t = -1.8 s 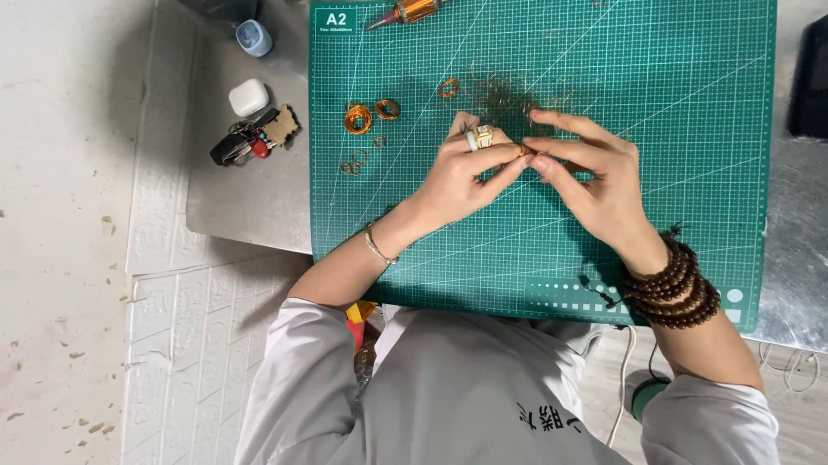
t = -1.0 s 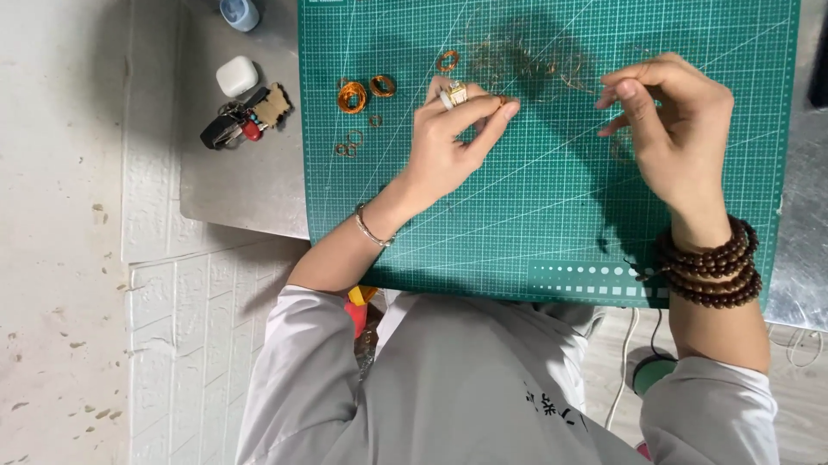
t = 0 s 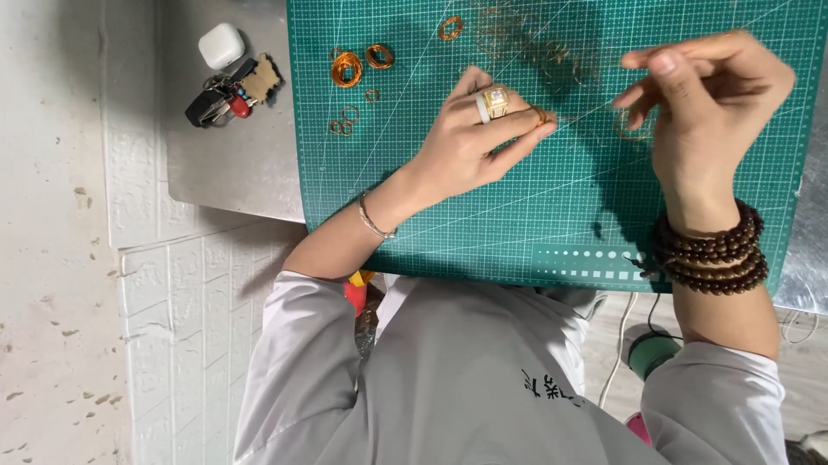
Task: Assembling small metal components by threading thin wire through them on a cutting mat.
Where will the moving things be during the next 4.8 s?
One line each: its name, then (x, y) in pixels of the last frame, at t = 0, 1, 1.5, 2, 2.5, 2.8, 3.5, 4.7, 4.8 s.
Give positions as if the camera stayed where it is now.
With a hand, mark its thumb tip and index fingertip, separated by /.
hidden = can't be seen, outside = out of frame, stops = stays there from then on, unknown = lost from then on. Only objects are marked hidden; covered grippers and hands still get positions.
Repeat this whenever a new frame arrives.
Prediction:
tangled thin copper wire: (556, 71) (528, 149) (555, 120) (546, 112) (558, 89) (563, 84) (558, 99) (572, 96) (578, 93)
left hand: (552, 130)/(547, 126) (515, 120)/(523, 143) (513, 109)/(523, 113) (499, 85)/(509, 94) (491, 84)/(491, 111) (497, 92)/(491, 115) (511, 118)/(481, 134) (475, 81)/(445, 113) (474, 83)/(440, 113)
right hand: (661, 50)/(650, 69) (557, 155)/(529, 156) (614, 73)/(598, 83) (589, 134)/(599, 121) (613, 92)/(637, 89) (620, 89)/(643, 85) (607, 98)/(632, 95) (636, 63)/(630, 77) (643, 60)/(636, 74)

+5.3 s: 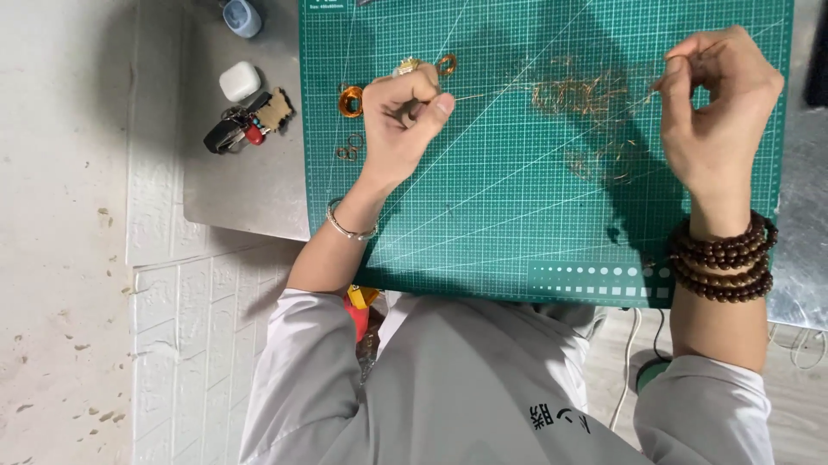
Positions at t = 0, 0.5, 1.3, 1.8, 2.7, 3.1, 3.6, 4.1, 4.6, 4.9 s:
tangled thin copper wire: (580, 98) (593, 77) (588, 86) (596, 90) (593, 87) (587, 87) (588, 88) (559, 110) (535, 129) (524, 135)
left hand: (449, 98)/(420, 126) (458, 95)/(437, 127) (498, 120)/(526, 71) (519, 127)/(527, 118) (494, 112)/(519, 93) (494, 107)/(517, 66) (519, 139)/(533, 124) (509, 135)/(540, 133) (522, 127)/(525, 105) (510, 129)/(536, 86)
right hand: (679, 49)/(667, 59) (671, 79)/outside (529, 133)/(511, 131) (534, 130)/(540, 138) (543, 121)/(546, 127) (532, 128)/(536, 126) (539, 132)/(536, 131) (558, 111)/(553, 113) (541, 121)/(543, 127) (526, 140)/(523, 145)

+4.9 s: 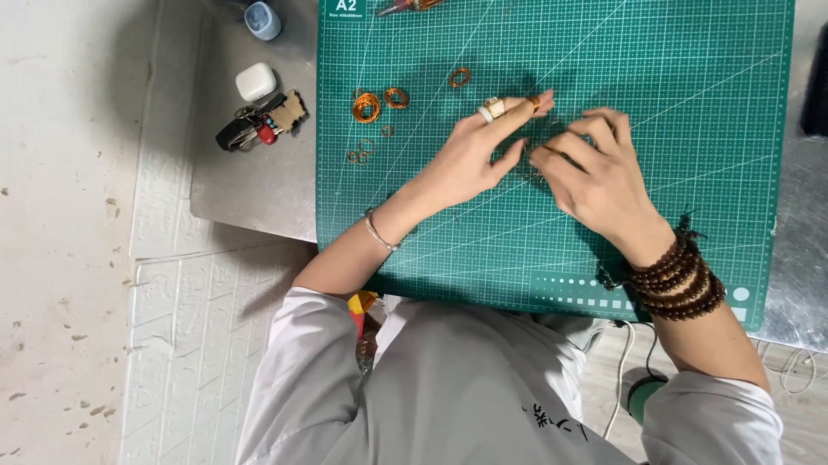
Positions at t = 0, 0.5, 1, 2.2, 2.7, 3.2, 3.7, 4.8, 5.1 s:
tangled thin copper wire: (537, 149) (536, 159) (535, 169) (536, 181) (540, 177) (535, 178) (532, 182) (530, 182) (539, 187)
left hand: (523, 142)/(551, 102) (533, 144)/(542, 120) (533, 153)/(533, 159) (538, 147)/(532, 142) (531, 153)/(512, 160) (510, 133)/(538, 91) (530, 144)/(529, 137) (514, 115)/(535, 91) (537, 145)/(538, 130)
right hand: (539, 153)/(534, 158) (550, 145)/(551, 153) (555, 141)/(559, 153) (555, 137)/(557, 145) (560, 131)/(561, 143) (548, 140)/(564, 144) (561, 137)/(566, 150) (552, 148)/(554, 152) (563, 144)/(569, 155)

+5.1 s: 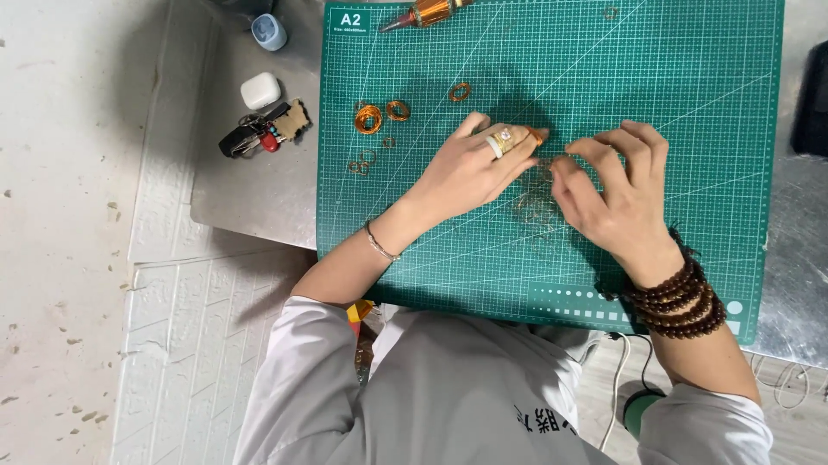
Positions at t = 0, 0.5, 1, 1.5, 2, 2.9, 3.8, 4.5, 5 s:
left hand: (535, 159)/(536, 145) (535, 167)/(510, 173) (523, 154)/(549, 97) (531, 156)/(522, 157) (507, 152)/(520, 172) (521, 148)/(546, 99) (534, 161)/(523, 160) (492, 130)/(509, 110) (524, 143)/(547, 129)
right hand: (561, 158)/(566, 169) (578, 147)/(585, 154) (566, 152)/(567, 157) (570, 154)/(574, 165) (598, 137)/(603, 146) (537, 179)/(543, 181) (576, 151)/(589, 155) (562, 163)/(580, 163) (562, 161)/(569, 164)

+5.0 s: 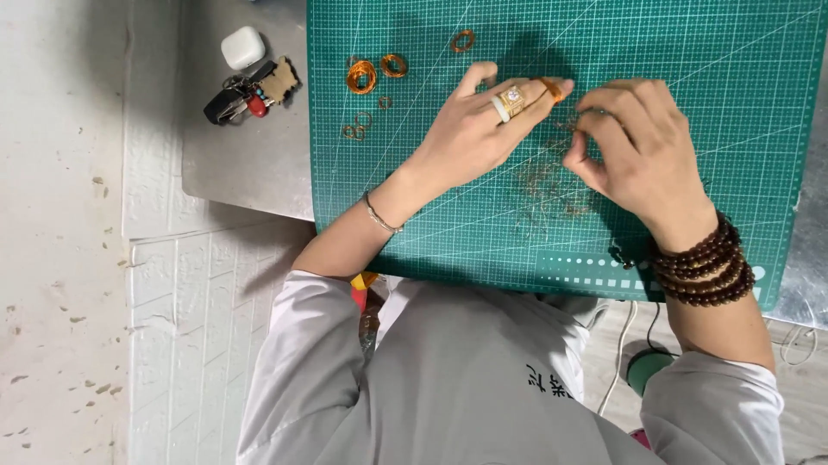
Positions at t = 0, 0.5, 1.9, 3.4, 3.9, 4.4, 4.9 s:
tangled thin copper wire: (546, 181) (535, 186) (545, 179) (564, 106) (555, 132) (581, 118) (583, 113)
left hand: (535, 101)/(561, 85) (530, 92)/(542, 26) (552, 129)/(544, 124) (526, 88)/(529, 85) (545, 120)/(554, 124) (548, 120)/(544, 120) (551, 127)/(551, 125)
right hand: (577, 121)/(585, 125) (552, 144)/(566, 148) (565, 143)/(561, 134) (662, 71)/(661, 91) (548, 124)/(568, 69) (585, 103)/(613, 61) (582, 124)/(637, 71)

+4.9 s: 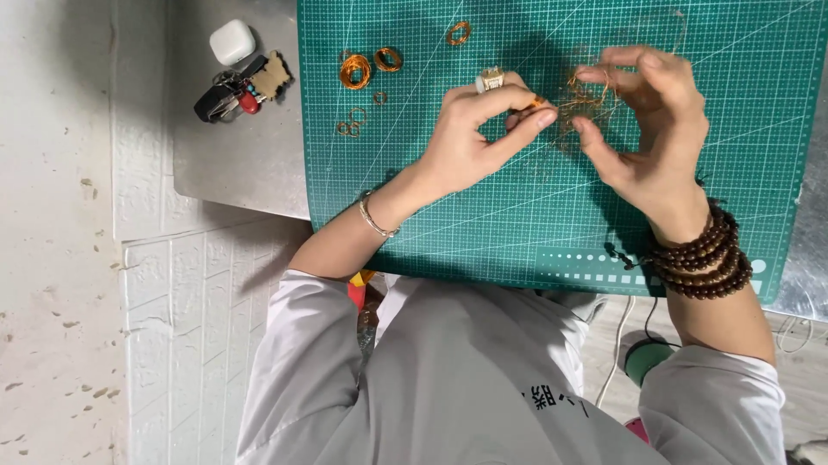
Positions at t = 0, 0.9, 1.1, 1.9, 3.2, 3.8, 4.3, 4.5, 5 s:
tangled thin copper wire: (582, 103) (563, 109) (562, 110) (548, 90) (550, 95) (576, 102) (579, 107) (582, 105) (564, 94)
left hand: (549, 118)/(549, 116) (554, 124)/(542, 135) (545, 109)/(539, 133) (548, 109)/(542, 116) (544, 108)/(547, 115) (542, 111)/(545, 121) (528, 95)/(525, 121) (529, 98)/(525, 126) (523, 89)/(534, 111)
right hand: (581, 115)/(639, 59) (594, 123)/(569, 75) (577, 134)/(562, 83) (573, 96)/(570, 101) (572, 110)/(568, 121) (637, 66)/(627, 87) (664, 58)/(653, 76) (678, 61)/(665, 72) (643, 99)/(635, 77)

